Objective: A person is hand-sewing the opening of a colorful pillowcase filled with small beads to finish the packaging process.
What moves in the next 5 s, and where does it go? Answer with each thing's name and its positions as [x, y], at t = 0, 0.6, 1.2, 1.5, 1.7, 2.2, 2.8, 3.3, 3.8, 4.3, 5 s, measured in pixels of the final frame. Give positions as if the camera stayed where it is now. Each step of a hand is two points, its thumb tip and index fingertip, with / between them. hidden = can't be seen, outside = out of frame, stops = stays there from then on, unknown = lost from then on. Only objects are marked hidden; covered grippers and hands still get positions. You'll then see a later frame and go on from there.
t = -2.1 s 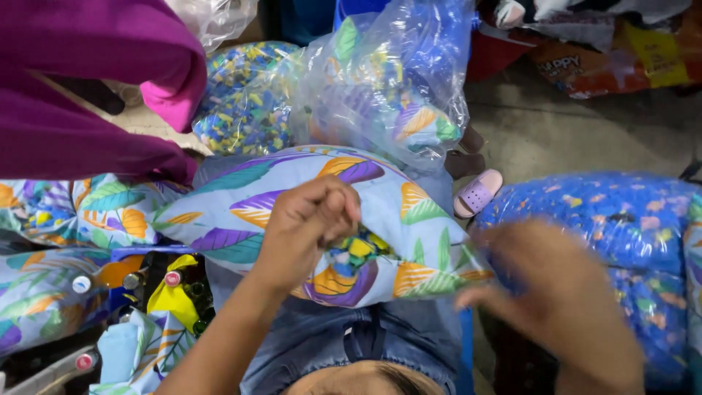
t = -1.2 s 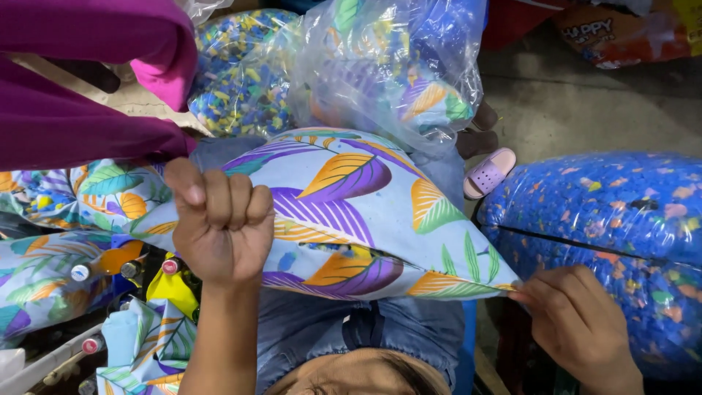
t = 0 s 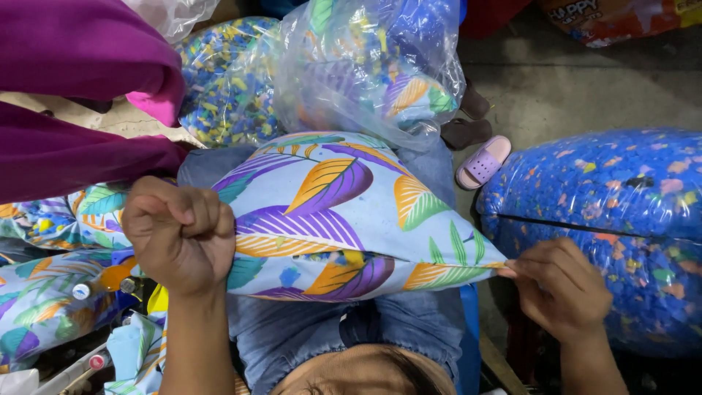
leaf-print stuffed pillow: [327, 219] [314, 228] [300, 223] [292, 218] [292, 218] [292, 216] [291, 217] [287, 219] [294, 216] [300, 221] [315, 219]
sewing needle with thread: hidden [480, 373] [402, 272] [393, 267] [393, 267] [391, 264] [385, 265] [362, 261] hidden hidden hidden
left hand: [159, 200]/[188, 225] [418, 374]/[413, 369] [360, 233]/[375, 241] [359, 252]/[355, 251] [360, 256]/[357, 251] [352, 259]/[359, 254] [357, 246]/[348, 253] [348, 257]/[348, 257] [275, 217]/[291, 233] [68, 183]/[88, 196] [159, 110]/[164, 138]
right hand: [498, 270]/[509, 263] [431, 374]/[433, 368] [421, 288]/[420, 273] [414, 280]/[412, 273] [413, 279]/[412, 271] [410, 276]/[407, 269] [405, 275]/[402, 269] [382, 261]/[383, 266] [413, 271]/[423, 247] [451, 288]/[458, 257] [482, 278]/[493, 268]

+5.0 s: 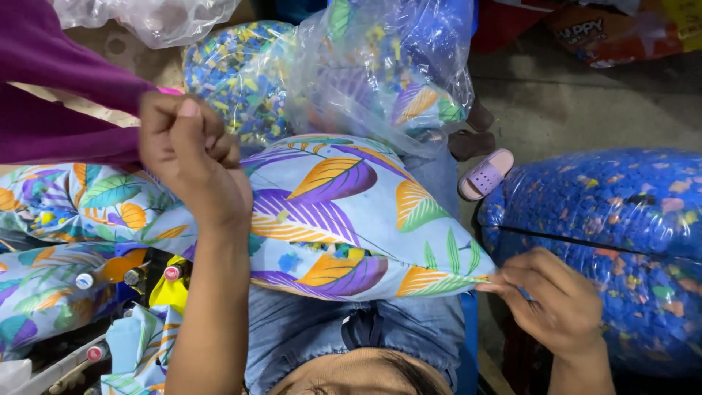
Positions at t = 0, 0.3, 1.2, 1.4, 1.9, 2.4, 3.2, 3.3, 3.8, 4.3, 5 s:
leaf-print stuffed pillow: [327, 217] [325, 214] [295, 229] [295, 229] [307, 225] [307, 227] [307, 212] stops
sewing needle with thread: hidden hidden hidden hidden [665, 253] [568, 253] [406, 252] [406, 253] [404, 255] [401, 256] [398, 257]
left hand: [188, 102]/[190, 129] [147, 111]/[172, 133] [419, 353]/[433, 335] [414, 339]/[412, 321] [287, 271]/[303, 215] [324, 261]/[336, 230] [383, 282]/[370, 265] [386, 281]/[375, 270] [382, 263]/[374, 268] [380, 260]/[375, 268] [381, 259]/[379, 265]
right hand: [488, 284]/[500, 275] [491, 280]/[504, 279] [447, 326]/[448, 306] [416, 314]/[439, 325] [693, 277]/[696, 262] outside [428, 255]/[420, 253] [432, 258]/[422, 254] [429, 254]/[414, 252] [432, 254]/[414, 253] [415, 258]/[406, 260]

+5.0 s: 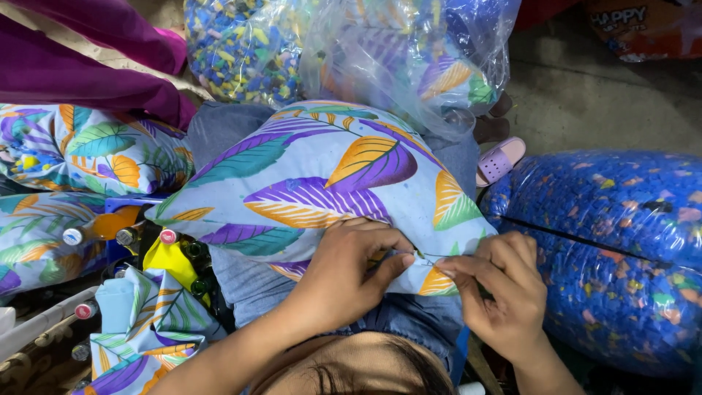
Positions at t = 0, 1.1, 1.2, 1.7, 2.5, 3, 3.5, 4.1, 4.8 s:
sewing needle with thread: [430, 257] [398, 263] [393, 261] [672, 339] hidden hidden hidden hidden [455, 291]
left hand: [415, 259]/[411, 264] [408, 267]/[410, 278] [406, 266]/[405, 282] [399, 263]/[392, 263] [389, 203]/[395, 227] [369, 227]/[380, 243] [361, 233]/[368, 248] [441, 379]/[435, 380] [379, 239]/[413, 220]
right hand: [450, 260]/[440, 261] [434, 279]/[410, 275] [417, 287]/[401, 276] outside [501, 308]/[512, 280] [536, 296]/[534, 288] [540, 290]/[534, 286] [483, 378]/[454, 365] [492, 301]/[480, 287]

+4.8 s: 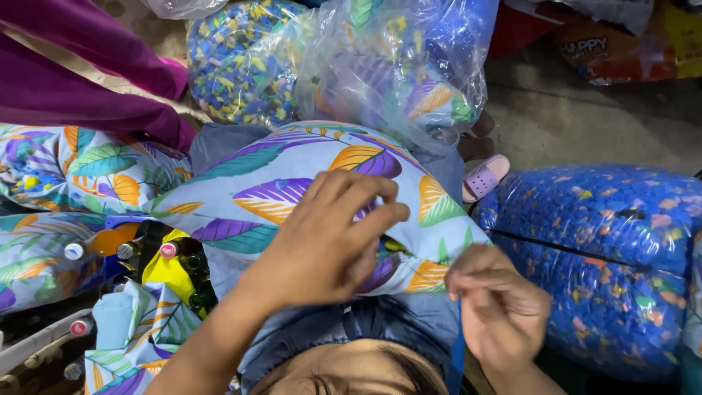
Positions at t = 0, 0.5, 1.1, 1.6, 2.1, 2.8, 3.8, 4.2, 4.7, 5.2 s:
sewing needle with thread: [441, 281] [430, 258] [425, 258] [411, 255] [411, 258] [393, 255] hidden hidden hidden hidden
left hand: [371, 236]/[401, 216] [371, 234]/[371, 236] [366, 236]/[365, 238] [365, 237]/[365, 240] [354, 224]/[351, 241] [365, 263]/[370, 244] [229, 126]/[235, 148] [264, 133]/[261, 153] [282, 156]/[283, 161] [265, 150]/[266, 150]
right hand: [474, 289]/[463, 276] [444, 272]/[443, 267] [438, 267]/[441, 264] [428, 267]/[425, 260] [426, 263]/[424, 260] [411, 249]/[407, 245] [488, 269]/[500, 257] [500, 275]/[517, 267] [510, 274]/[521, 270] [510, 273]/[518, 270]

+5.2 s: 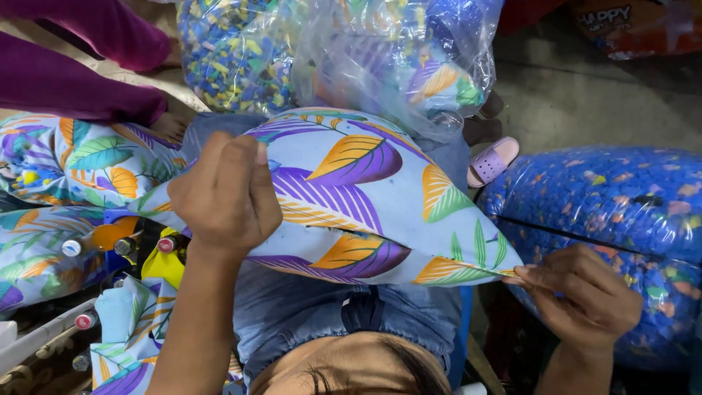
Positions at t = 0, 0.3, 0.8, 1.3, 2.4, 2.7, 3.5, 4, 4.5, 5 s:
leaf-print stuffed pillow: [331, 197] [328, 200] [317, 221] [317, 221] [318, 201] stops
sewing needle with thread: hidden hidden hidden hidden [415, 257] [414, 258] [410, 259] [402, 261] [378, 258] [466, 321]
left hand: [252, 150]/[256, 149] [290, 210]/[292, 228] [439, 290]/[480, 317] [377, 297]/[373, 284] [388, 259]/[378, 266] [390, 261]/[372, 269] [389, 259]/[378, 267] [390, 262]/[391, 271] [377, 259]/[383, 272] [375, 234]/[382, 246]
right hand: [519, 272]/[528, 270] [507, 284]/[521, 263] [455, 273]/[464, 280] [650, 245]/[689, 189] [439, 250]/[439, 249] [442, 249]/[437, 254] [437, 256]/[421, 258] [431, 256]/[417, 260] [406, 263]/[393, 267] [505, 375]/[493, 351]

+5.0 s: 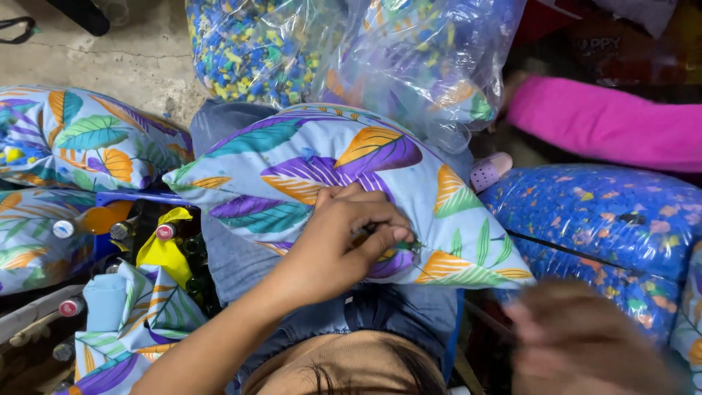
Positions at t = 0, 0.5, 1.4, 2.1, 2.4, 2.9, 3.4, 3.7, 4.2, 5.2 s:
leaf-print stuffed pillow: [344, 195] [344, 197] [354, 199] [360, 195] [366, 193] [367, 193] [371, 197] [369, 197] [367, 197] [358, 190]
sewing needle with thread: [489, 319] hidden hidden hidden [343, 233] [355, 225] [368, 218] [376, 214] [405, 228] [454, 253]
left hand: [403, 230]/[409, 243] [440, 287]/[448, 267] [381, 203]/[380, 223] [419, 271]/[416, 281] [315, 228]/[323, 233] [296, 230]/[313, 237] [374, 289]/[423, 267] [366, 213]/[366, 228] [340, 192]/[352, 210] [401, 239]/[415, 228]

